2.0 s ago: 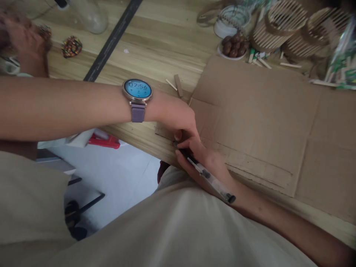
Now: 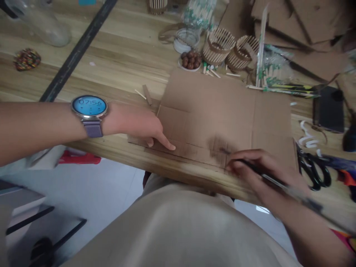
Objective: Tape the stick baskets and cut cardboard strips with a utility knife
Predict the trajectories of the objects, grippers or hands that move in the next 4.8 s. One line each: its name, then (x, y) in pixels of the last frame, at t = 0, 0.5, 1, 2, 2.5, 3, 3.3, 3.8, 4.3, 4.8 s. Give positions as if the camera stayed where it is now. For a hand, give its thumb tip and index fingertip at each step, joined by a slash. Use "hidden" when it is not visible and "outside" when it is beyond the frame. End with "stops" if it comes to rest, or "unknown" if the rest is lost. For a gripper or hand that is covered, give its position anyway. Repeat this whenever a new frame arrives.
black and clear pen: (273, 180) (248, 161) (305, 146) (298, 125) (287, 121) (323, 123) (311, 123) stops
large cardboard sheet: (220, 126) (235, 128) (242, 131) (219, 119) (216, 118) (252, 105) (251, 108) stops
long cardboard strip: (179, 151) (245, 101) stops
yellow and black utility knife: (292, 90) (292, 90) (292, 90) (292, 90) (292, 90) (292, 90) (292, 90) (290, 90) outside (326, 158)
left hand: (149, 138)/(172, 149) (156, 124)/(164, 125) (161, 109)/(161, 106) unknown
right hand: (221, 161)/(219, 162) (231, 151)/(224, 149) (291, 133)/(286, 131) (287, 116)/(287, 116) (279, 113)/(279, 113) (320, 116)/(306, 113) (320, 113)/(302, 107) (290, 90)/(291, 82) outside outside/(330, 166)

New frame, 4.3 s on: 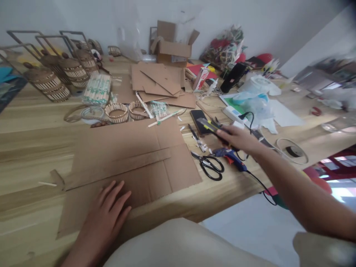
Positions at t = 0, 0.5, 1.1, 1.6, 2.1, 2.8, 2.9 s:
large cardboard sheet: (128, 169) (128, 169) (128, 169) (128, 169) (135, 161) (128, 163) (126, 164)
yellow and black utility knife: (212, 129) (207, 158) (209, 153) (214, 159) (182, 190) (168, 188) (167, 188)
left hand: (128, 206)/(130, 193) (128, 207)/(130, 192) (135, 202)/(134, 190) (183, 168)/(191, 158) (186, 169)/(192, 159) (164, 176)/(174, 165) (165, 176)/(174, 165)
right hand: (213, 132)/(219, 139) (206, 158)/(207, 165) (208, 158)/(210, 159) (212, 169)/(213, 166) (184, 191)/(180, 186) (166, 190)/(168, 184) (166, 191)/(168, 185)

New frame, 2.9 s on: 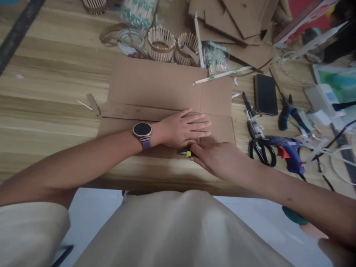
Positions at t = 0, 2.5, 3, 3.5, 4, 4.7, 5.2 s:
right hand: (192, 156)/(194, 152) (212, 158)/(195, 157) unknown

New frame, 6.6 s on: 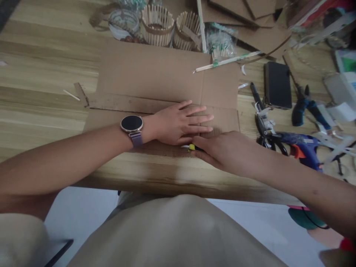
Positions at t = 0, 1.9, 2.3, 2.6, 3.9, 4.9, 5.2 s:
yellow and black utility knife: (194, 148) (194, 152) (203, 153) (205, 154) (207, 154) (217, 159) (220, 159)
left hand: (193, 140)/(209, 132) (200, 141)/(212, 134) (201, 142)/(213, 138) stops
right hand: (195, 152)/(197, 150) (222, 150)/(204, 153) (228, 150)/(211, 153) (234, 153)/(213, 151) (223, 154)/(211, 150) (247, 160)/(226, 159) (248, 160)/(227, 157)

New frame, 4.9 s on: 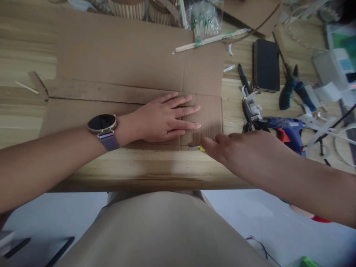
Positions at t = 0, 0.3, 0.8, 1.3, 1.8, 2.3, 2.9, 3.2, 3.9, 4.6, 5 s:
yellow and black utility knife: (202, 149) (205, 149) (218, 150) (225, 151) (232, 151) (237, 152) (244, 151) (230, 147) (192, 147) (221, 148) (235, 150)
right hand: (232, 148)/(212, 148) (232, 148)/(213, 147) (248, 149)/(220, 144) (261, 148)/(219, 137) (259, 149)/(240, 151) (247, 147)/(238, 148) (246, 148)/(239, 147) (227, 149)/(230, 146) (216, 142)/(199, 141) (240, 144)/(218, 138) (248, 147)/(236, 145)

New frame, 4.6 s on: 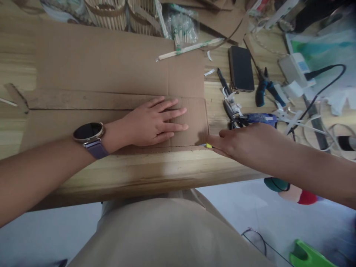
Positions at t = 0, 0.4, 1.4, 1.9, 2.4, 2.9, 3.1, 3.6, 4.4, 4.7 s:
yellow and black utility knife: (210, 146) (222, 146) (182, 147) (189, 147) (228, 146) (180, 145) (170, 145) (164, 145) (217, 146) (218, 143)
right hand: (225, 141)/(206, 137) (233, 143)/(223, 142) (185, 146)/(185, 141) (200, 143)/(191, 141) (232, 144)/(229, 142) (181, 147)/(182, 141) (171, 146)/(175, 142) (170, 145)/(172, 141) (222, 143)/(216, 142) unknown

